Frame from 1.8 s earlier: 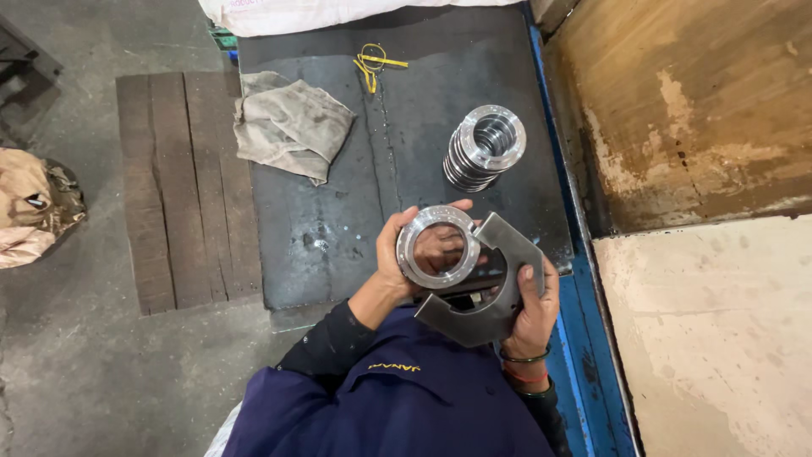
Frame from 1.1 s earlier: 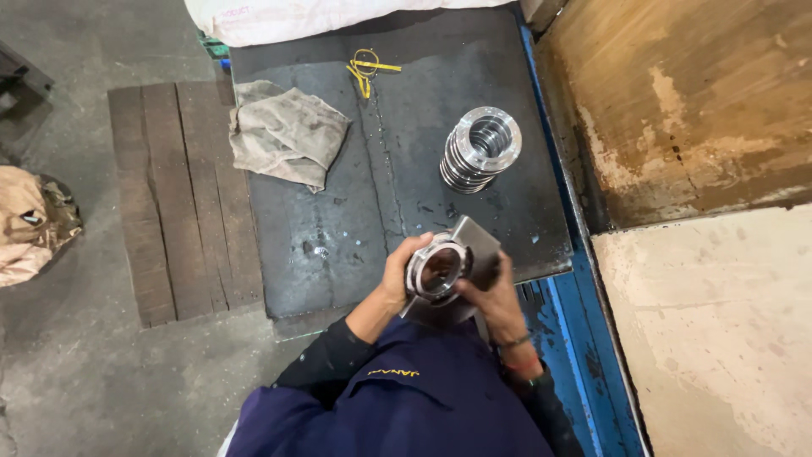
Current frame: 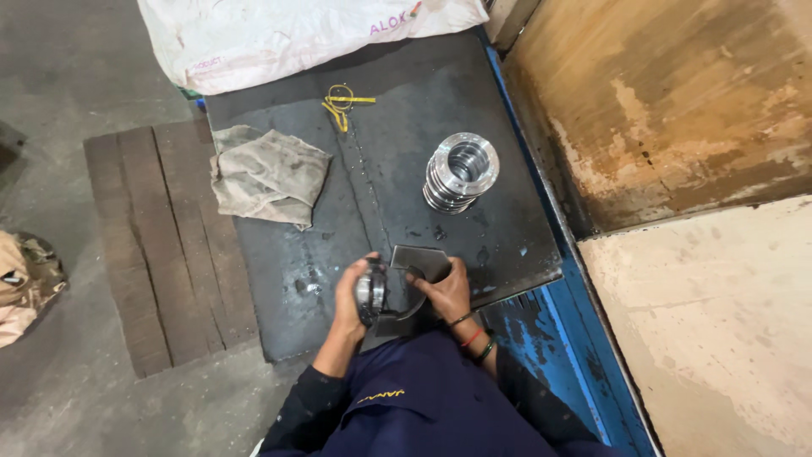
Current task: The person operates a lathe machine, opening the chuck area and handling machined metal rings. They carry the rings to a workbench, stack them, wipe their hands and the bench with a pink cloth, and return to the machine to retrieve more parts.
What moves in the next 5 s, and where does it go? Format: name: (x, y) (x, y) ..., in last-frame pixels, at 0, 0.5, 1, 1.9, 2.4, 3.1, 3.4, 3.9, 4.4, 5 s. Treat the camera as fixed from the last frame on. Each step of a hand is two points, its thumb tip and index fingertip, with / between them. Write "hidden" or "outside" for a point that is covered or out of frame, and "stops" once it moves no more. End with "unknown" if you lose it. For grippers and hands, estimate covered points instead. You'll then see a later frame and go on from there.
shiny machined metal ring: (372, 292) (366, 274) (448, 178) (468, 159) stops
left hand: (361, 264)/(377, 255) (333, 250)/(361, 242) (387, 212)/(408, 199) (409, 253)/(416, 246) (448, 212)/(444, 186) (448, 184)/(444, 159) (464, 234)/(460, 215) (543, 338)/(554, 363) (541, 347)/(557, 374) (539, 316)/(550, 389)
right hand: (409, 275)/(439, 261) (386, 316)/(383, 284) (452, 222)/(452, 203) (464, 200)/(468, 177) (489, 314)/(495, 301) (501, 336)/(508, 325) (517, 332)/(528, 320) (595, 401)/(624, 357) (558, 401)/(583, 360) (520, 406)/(536, 353)

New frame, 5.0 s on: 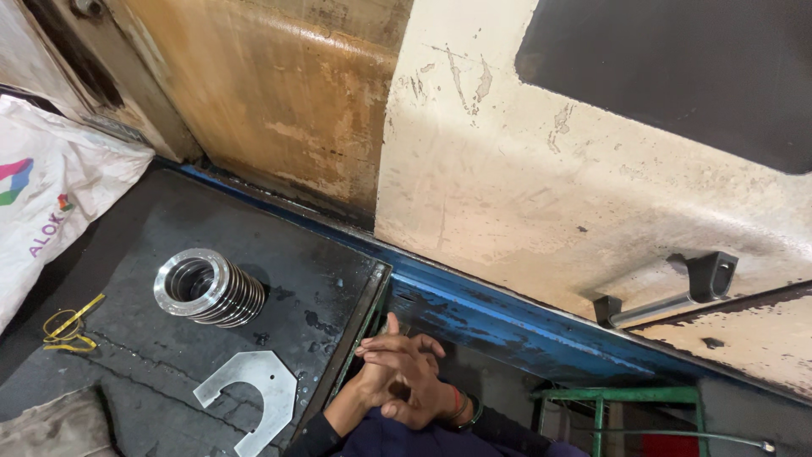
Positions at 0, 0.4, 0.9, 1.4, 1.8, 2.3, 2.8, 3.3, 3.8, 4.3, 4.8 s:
left hand: (381, 313)/(436, 353) (382, 313)/(438, 357) (380, 313)/(430, 357) (384, 311)/(430, 360) (381, 313)/(427, 363) (384, 319)/(424, 369) (395, 321)/(432, 375) (387, 319)/(426, 368) (391, 320)/(427, 372) (387, 321)/(427, 368) (405, 328)/(434, 373)
right hand: (390, 407)/(372, 353) (389, 413)/(368, 363) (385, 420)/(366, 367) (381, 427)/(360, 373) (378, 434)/(357, 380) (370, 440)/(349, 389) (369, 444)/(344, 393) (371, 442)/(343, 392) (369, 442)/(343, 390) (371, 436)/(347, 386) (378, 436)/(356, 384)

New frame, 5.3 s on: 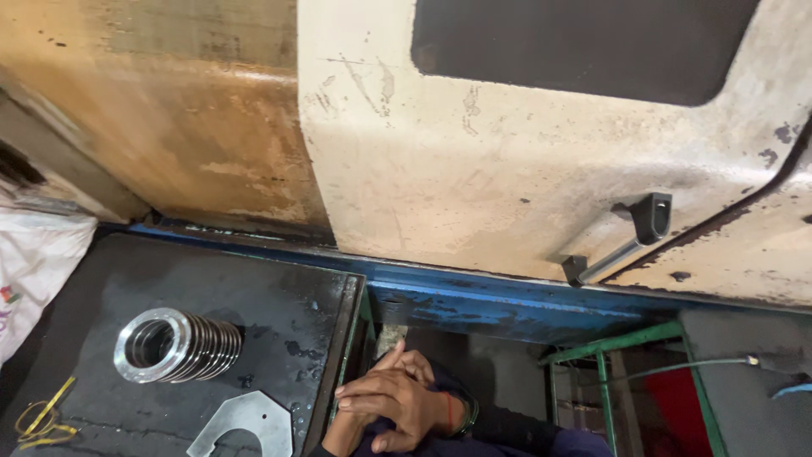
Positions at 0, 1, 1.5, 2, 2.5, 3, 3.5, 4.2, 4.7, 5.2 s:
pink cloth: hidden outside outside outside outside outside outside (662, 389) (665, 404) (653, 405)
left hand: (403, 336)/(429, 375) (569, 361)/(569, 403) (614, 412)/(603, 441) (643, 411)/(618, 453) (575, 378)/(569, 376) (594, 390)/(583, 383) (633, 407)/(636, 385) (625, 373)/(602, 374) (611, 335)/(616, 342) (672, 393)/(669, 372)
right hand: (377, 446)/(348, 401) (532, 449)/(519, 396) outside/(581, 427) outside/(590, 424) (758, 449)/(803, 455) outside outside (620, 408)/(630, 408) (648, 412)/(670, 391) (608, 426)/(631, 397)

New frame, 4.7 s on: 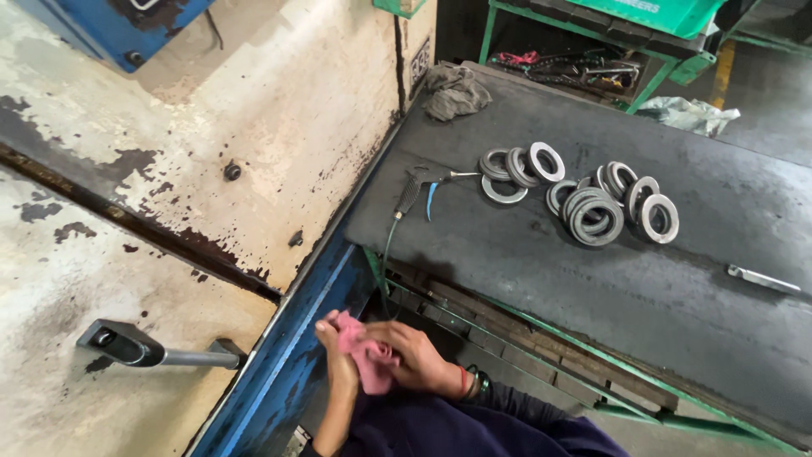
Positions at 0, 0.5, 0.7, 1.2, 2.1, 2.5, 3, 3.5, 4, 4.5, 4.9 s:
pink cloth: (363, 352) (352, 374) (374, 354) (356, 384) (623, 264) (608, 257) stops
left hand: (319, 319)/(336, 305) (381, 302)/(365, 293) (372, 309)/(369, 297) (374, 309)/(360, 295) (127, 344)/(163, 327) (124, 343)/(166, 342) (120, 349)/(169, 348) (122, 347)/(170, 347) stops
right hand: (369, 362)/(356, 338) (368, 406)/(341, 387) (378, 361)/(359, 333) (372, 403)/(348, 385) (613, 256)/(644, 249) (583, 259)/(607, 254) stops

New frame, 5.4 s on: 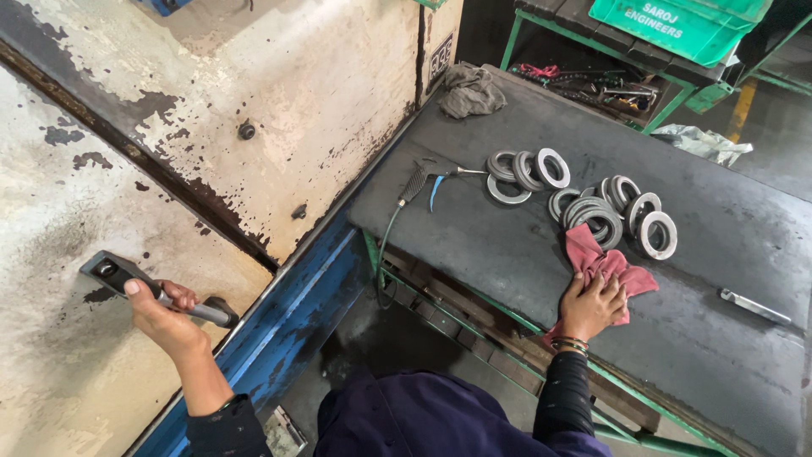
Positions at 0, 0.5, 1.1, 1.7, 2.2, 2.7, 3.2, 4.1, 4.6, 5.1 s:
left hand: (124, 289)/(168, 296) (127, 287)/(168, 294) (129, 285)/(170, 291) (127, 284)/(168, 290) (128, 283)/(167, 289) (124, 282)/(165, 288) (127, 278)/(166, 285) stops

